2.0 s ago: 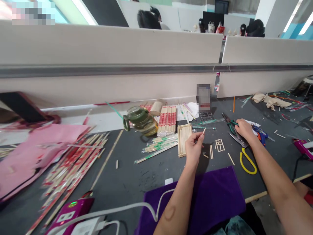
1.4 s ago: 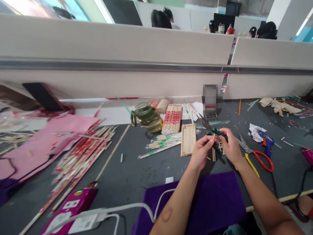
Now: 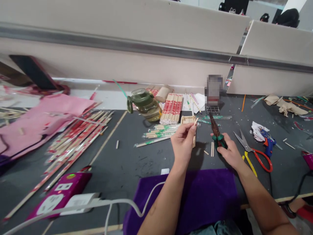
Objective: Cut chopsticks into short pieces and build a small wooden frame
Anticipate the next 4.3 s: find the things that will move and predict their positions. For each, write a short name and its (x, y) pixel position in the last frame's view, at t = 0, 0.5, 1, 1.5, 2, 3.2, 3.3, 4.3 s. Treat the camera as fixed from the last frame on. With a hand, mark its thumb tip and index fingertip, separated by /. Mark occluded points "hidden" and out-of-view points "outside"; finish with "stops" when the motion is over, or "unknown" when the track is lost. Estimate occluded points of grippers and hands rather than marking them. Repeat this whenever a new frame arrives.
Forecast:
green-handled pliers: (217, 133) (211, 143) (211, 143) (214, 143) (215, 143) (211, 149) (210, 150) (215, 148)
short wooden stick: (196, 121) (195, 122) (197, 123) (201, 124) (203, 124) (203, 130) (203, 130) (197, 128)
left hand: (196, 127)/(196, 125) (194, 127)/(195, 126) (194, 127)/(196, 126) (198, 129)/(201, 128) (199, 129)/(202, 129) (207, 134)/(207, 141) (207, 134)/(208, 139) (197, 127)/(197, 128)
right hand: (219, 148)/(214, 142) (217, 161)/(204, 145) (217, 158)/(211, 140) (222, 158)/(214, 140) (223, 156)/(215, 140) (215, 166)/(208, 153) (214, 166)/(208, 153) (223, 161)/(214, 148)

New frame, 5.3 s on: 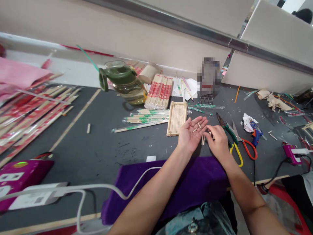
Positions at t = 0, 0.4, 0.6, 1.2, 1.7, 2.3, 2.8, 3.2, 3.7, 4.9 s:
short wooden stick: (197, 129) (204, 134) hidden hidden hidden hidden hidden hidden hidden hidden
left hand: (191, 119)/(201, 118) (203, 124)/(208, 124) (204, 123)/(209, 124) (195, 127)/(196, 126) (194, 139)/(197, 140) (196, 138)/(197, 139) (199, 137)/(199, 138) (204, 133)/(203, 135) (204, 134)/(207, 135) (200, 134)/(207, 135)
right hand: (207, 132)/(206, 127) (205, 133)/(202, 133) (206, 134)/(202, 135) (216, 132)/(215, 134) (212, 135)/(212, 137) (210, 135)/(209, 135) (221, 129)/(219, 129) (221, 130)/(219, 132) (222, 130)/(220, 132) (222, 128)/(220, 130)

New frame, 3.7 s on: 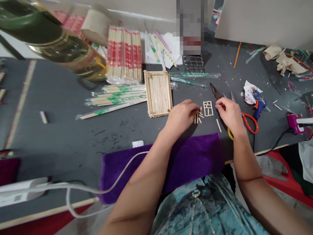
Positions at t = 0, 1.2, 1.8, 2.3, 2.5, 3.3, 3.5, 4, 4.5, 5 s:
left hand: (196, 111)/(200, 112) (191, 112)/(201, 112) (192, 109)/(199, 109) (192, 109)/(199, 107) (192, 108)/(199, 107) (190, 107)/(198, 108) (188, 103)/(198, 99) (147, 88)/(137, 71) (79, 84)/(34, 66) (102, 87)/(54, 76)
right hand: (217, 105)/(215, 107) (218, 103)/(216, 104) (218, 109)/(210, 111) (218, 108)/(209, 108) (218, 107)/(209, 106) (219, 103)/(213, 102) (221, 101)/(216, 98) (215, 122)/(221, 124) stops

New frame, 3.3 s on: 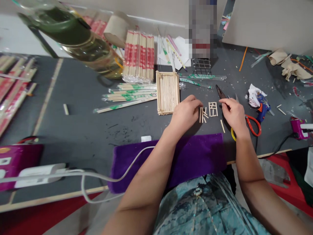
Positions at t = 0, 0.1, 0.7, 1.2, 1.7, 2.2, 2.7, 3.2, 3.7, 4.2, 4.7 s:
rectangular chopstick panel: (168, 93) (168, 93) (168, 93) (168, 93) (168, 93) (168, 93) (168, 91) (163, 86) (182, 91) (186, 93) (190, 96)
left hand: (196, 107)/(204, 108) (195, 102)/(204, 100) (160, 87)/(152, 72) (102, 81)/(69, 64) (121, 84)/(85, 73) (122, 80)/(93, 69) (178, 110)/(178, 107) (169, 98)/(168, 101) (157, 80)/(162, 84) (163, 85)/(167, 88) (167, 94)/(170, 91)
right hand: (224, 105)/(218, 103) (226, 103)/(221, 100) (219, 122)/(224, 125) (221, 120)/(222, 124) (219, 120)/(223, 124) (216, 113)/(220, 118) (225, 102)/(223, 101) (222, 103)/(219, 103) (215, 98)/(212, 93) (208, 95)/(206, 89) (211, 93)/(209, 91)

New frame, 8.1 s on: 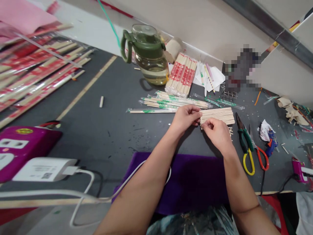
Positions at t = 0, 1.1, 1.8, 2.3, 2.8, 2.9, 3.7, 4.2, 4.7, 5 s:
short chopstick piece: (201, 122) (202, 121) (238, 133) (236, 135) (237, 138) stops
pair of wooden chopsticks: (154, 111) (154, 111) (160, 112) (177, 109) (209, 129) (211, 128) (185, 114) (188, 94) (233, 119) (219, 115)
clear green-printed chopstick wrapper: (149, 111) (149, 111) (154, 111) (175, 107) (208, 132) (209, 131) (215, 139) (190, 132) (167, 114) (167, 114)
left hand: (204, 114)/(201, 112) (203, 118)/(201, 111) (183, 110)/(185, 111) (188, 98)/(186, 100) (206, 103)/(202, 103) (209, 106)/(204, 105) (156, 80)/(164, 89) (192, 116)/(196, 110) (239, 150)/(240, 145) (194, 105)/(197, 104)
right hand: (203, 125)/(204, 130) (203, 125)/(203, 129) (239, 139)/(239, 144) (239, 140)/(237, 143) (208, 145)/(204, 148) (208, 144)/(206, 147) (223, 147)/(221, 152) (197, 124)/(193, 124) (229, 128)/(225, 120) (235, 116)/(231, 117)

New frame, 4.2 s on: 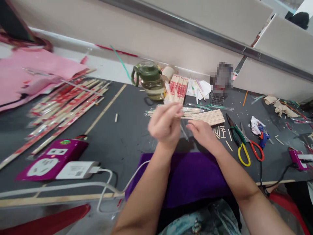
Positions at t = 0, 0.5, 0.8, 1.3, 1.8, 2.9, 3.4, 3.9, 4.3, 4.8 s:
pair of wooden chopsticks: (171, 95) (210, 111) (205, 113) (202, 113) (204, 111) (207, 110) (206, 111) (207, 111) (208, 109) (201, 130)
clear green-printed chopstick wrapper: (184, 132) (164, 119) stops
left hand: (179, 112)/(183, 109) (224, 139)/(226, 135) (187, 111)/(189, 110) (191, 116)/(192, 116) (191, 115)/(193, 117) (193, 115)/(193, 114) (192, 115)/(192, 114) (193, 115)/(193, 114) (192, 116)/(193, 115) (195, 114)/(193, 114)
right hand: (190, 124)/(187, 125) (215, 123)/(213, 118) (222, 114)/(219, 116) (213, 110)/(210, 113) (217, 110)/(214, 111) (219, 110)/(218, 111) (219, 110)/(217, 111) (220, 110)/(218, 112) (223, 109)/(221, 112) (207, 143)/(207, 145)

